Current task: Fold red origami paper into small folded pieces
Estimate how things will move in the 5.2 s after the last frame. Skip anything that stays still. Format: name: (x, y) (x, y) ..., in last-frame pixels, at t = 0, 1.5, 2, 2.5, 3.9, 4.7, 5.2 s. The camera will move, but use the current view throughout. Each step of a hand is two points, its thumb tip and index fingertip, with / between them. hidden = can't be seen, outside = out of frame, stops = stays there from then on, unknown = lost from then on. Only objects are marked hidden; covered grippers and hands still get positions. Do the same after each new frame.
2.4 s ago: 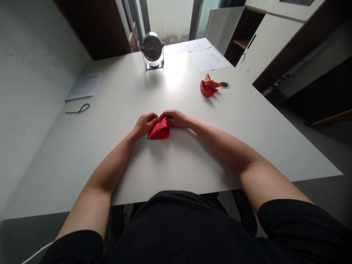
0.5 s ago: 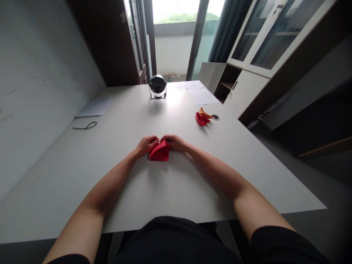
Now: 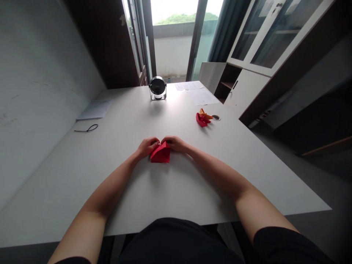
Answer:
red origami paper: (161, 153) (164, 146) (166, 144) (162, 141) (160, 141) (158, 135) (160, 139)
right hand: (167, 144)/(162, 145) (165, 140)/(162, 139) (167, 138)/(163, 137) (165, 141)/(161, 140) (165, 138)/(162, 141) (167, 135)/(164, 139) (165, 141)/(162, 139)

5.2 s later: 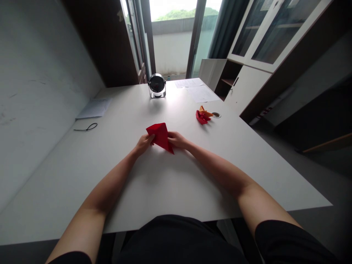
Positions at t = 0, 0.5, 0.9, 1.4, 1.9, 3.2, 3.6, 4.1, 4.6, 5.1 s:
left hand: (155, 135)/(155, 140) (155, 135)/(154, 126) (156, 136)/(156, 129) (158, 138)/(158, 130) (155, 135)/(158, 143) (159, 139)/(159, 139) (156, 135)/(155, 136) (157, 135)/(158, 137) (156, 134)/(159, 137) (156, 134)/(156, 132)
right hand: (165, 139)/(162, 137) (170, 134)/(173, 135) (173, 133)/(171, 130) (172, 132)/(169, 129) (173, 128)/(172, 126) (172, 127)/(172, 128) (173, 128)/(173, 129) (166, 135)/(165, 134) (166, 136)/(162, 136) (165, 135)/(165, 134)

